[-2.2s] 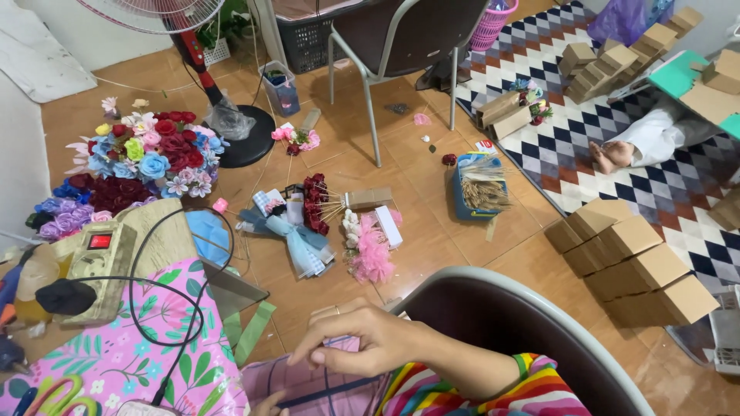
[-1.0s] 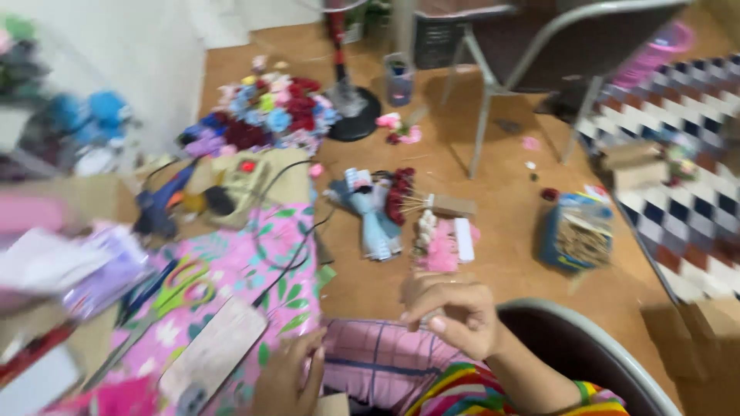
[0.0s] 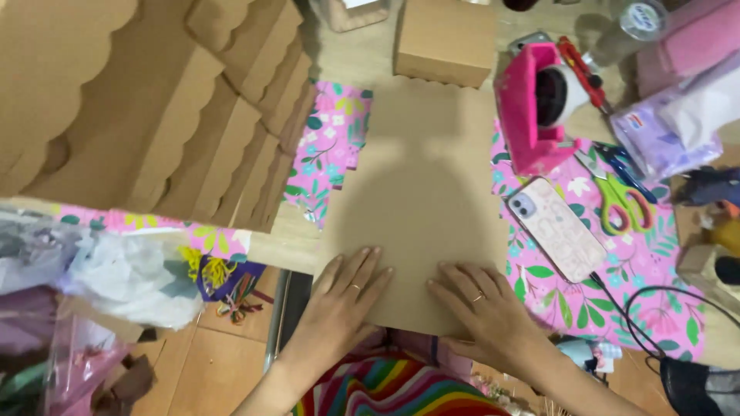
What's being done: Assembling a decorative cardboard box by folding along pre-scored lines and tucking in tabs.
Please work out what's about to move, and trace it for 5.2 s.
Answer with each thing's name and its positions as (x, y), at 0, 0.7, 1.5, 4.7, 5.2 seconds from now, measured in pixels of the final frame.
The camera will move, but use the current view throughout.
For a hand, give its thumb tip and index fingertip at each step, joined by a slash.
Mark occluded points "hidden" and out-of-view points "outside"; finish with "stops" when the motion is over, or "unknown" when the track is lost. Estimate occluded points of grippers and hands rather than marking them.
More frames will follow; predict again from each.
flat brown cardboard box blank with scalloped edges: (423, 208) (385, 186) (399, 138) hidden hidden
left hand: (371, 328)/(391, 271) (377, 279)/(360, 284) (382, 227)/(385, 195) unknown
right hand: (445, 342)/(431, 285) (472, 310)/(448, 285) (409, 228)/(425, 189) outside outside

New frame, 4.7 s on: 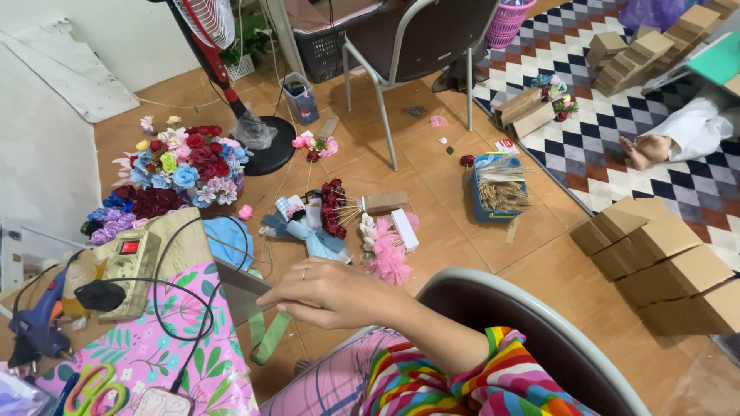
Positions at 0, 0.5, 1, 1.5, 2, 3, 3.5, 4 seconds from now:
right hand: (275, 306)/(261, 308) (278, 306)/(261, 309) outside outside outside outside outside outside

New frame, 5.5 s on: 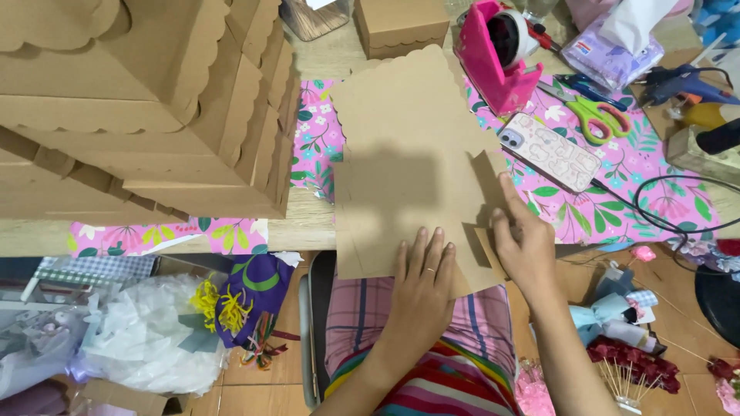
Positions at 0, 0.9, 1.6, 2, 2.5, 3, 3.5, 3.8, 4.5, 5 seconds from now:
flat brown cardboard box blank with scalloped edges: (419, 179) (416, 195) (408, 199) (415, 191) (422, 189) (436, 207) (439, 206) (433, 207) (428, 211) (433, 204)
left hand: (444, 286)/(453, 247) (372, 269)/(347, 236) (363, 266)/(354, 233) (423, 225)/(425, 192) (436, 222)/(411, 189) (455, 261)/(438, 218) (450, 246)/(445, 212) (413, 233)/(412, 204) (376, 229)/(370, 208) (456, 226)/(425, 187)
right hand: (501, 215)/(504, 175) (449, 193)/(455, 192) (419, 198)/(436, 161) (435, 201)/(437, 162) (430, 193)/(440, 161) (525, 178)/(523, 171) (483, 191)/(486, 164) (442, 210)/(459, 173) (441, 215)/(459, 175) (446, 218)/(459, 176)

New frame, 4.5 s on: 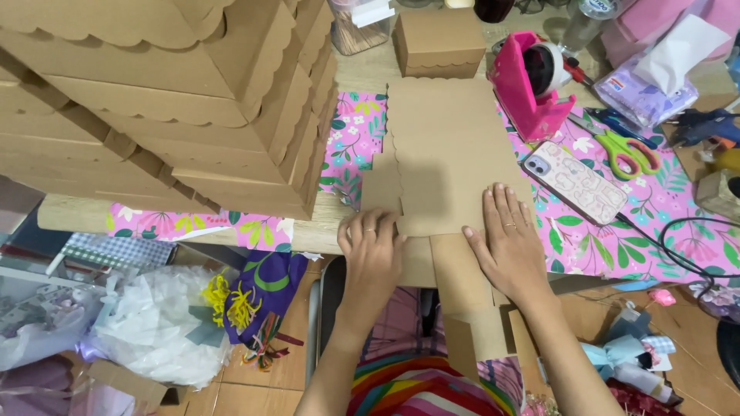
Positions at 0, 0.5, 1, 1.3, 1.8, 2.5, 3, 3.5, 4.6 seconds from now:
flat brown cardboard box blank with scalloped edges: (453, 225) (458, 218) (472, 234) (473, 255) (468, 264) (462, 266) (468, 266) (470, 266) (481, 269)
left hand: (402, 237)/(397, 216) (481, 242)/(454, 202) (480, 251)/(465, 213) (485, 285)/(476, 239) (492, 294)/(481, 247) (439, 219)/(411, 199) (459, 216)/(430, 192) (477, 203)/(444, 191) (475, 195)/(444, 167)
right hand: (465, 230)/(486, 194) (470, 234)/(485, 195) (546, 197)/(527, 180) (521, 208)/(533, 186) (520, 218)/(521, 168) (468, 202)/(494, 177) (466, 202)/(494, 177) (471, 202)/(493, 177) (498, 151)/(503, 141)

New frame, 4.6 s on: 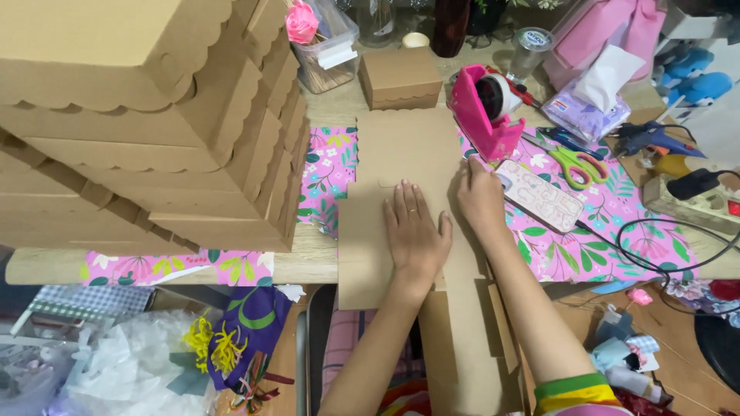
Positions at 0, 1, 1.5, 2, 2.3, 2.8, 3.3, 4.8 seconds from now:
flat brown cardboard box blank with scalloped edges: (460, 283) (444, 277) (458, 286) (456, 281) (445, 246) (438, 222) (441, 240) (434, 256)
left hand: (445, 213)/(415, 189) (415, 196)/(405, 175) (420, 195)/(407, 172) (396, 190)/(394, 177) (388, 164)/(385, 141) (377, 116)/(355, 104) (375, 299)/(388, 288) (418, 330)/(420, 300)
right hand: (463, 171)/(467, 161) (435, 181)/(458, 163) (456, 181)/(474, 151) (467, 183)/(474, 168) (484, 150)/(483, 138) (523, 246)/(504, 232) (516, 366)/(519, 304) (504, 302)/(507, 270)

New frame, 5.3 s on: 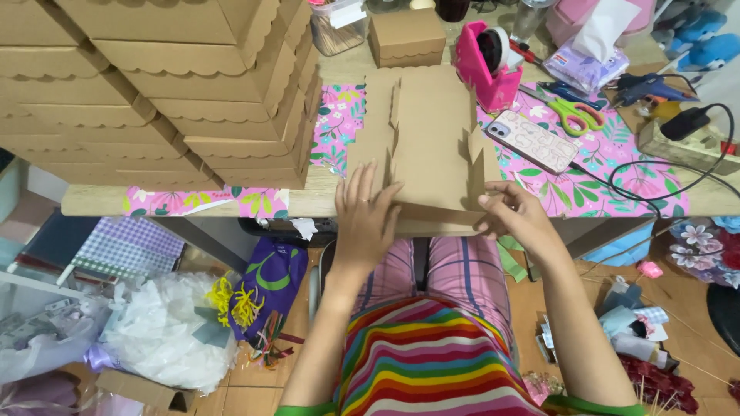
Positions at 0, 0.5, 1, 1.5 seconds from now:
left hand: (399, 206)/(401, 187) (466, 217)/(468, 196) (468, 229)/(453, 221) (457, 216)/(461, 204)
right hand: (479, 201)/(484, 190) (472, 191)/(471, 189) (465, 195)/(468, 188) (477, 211)/(470, 218)

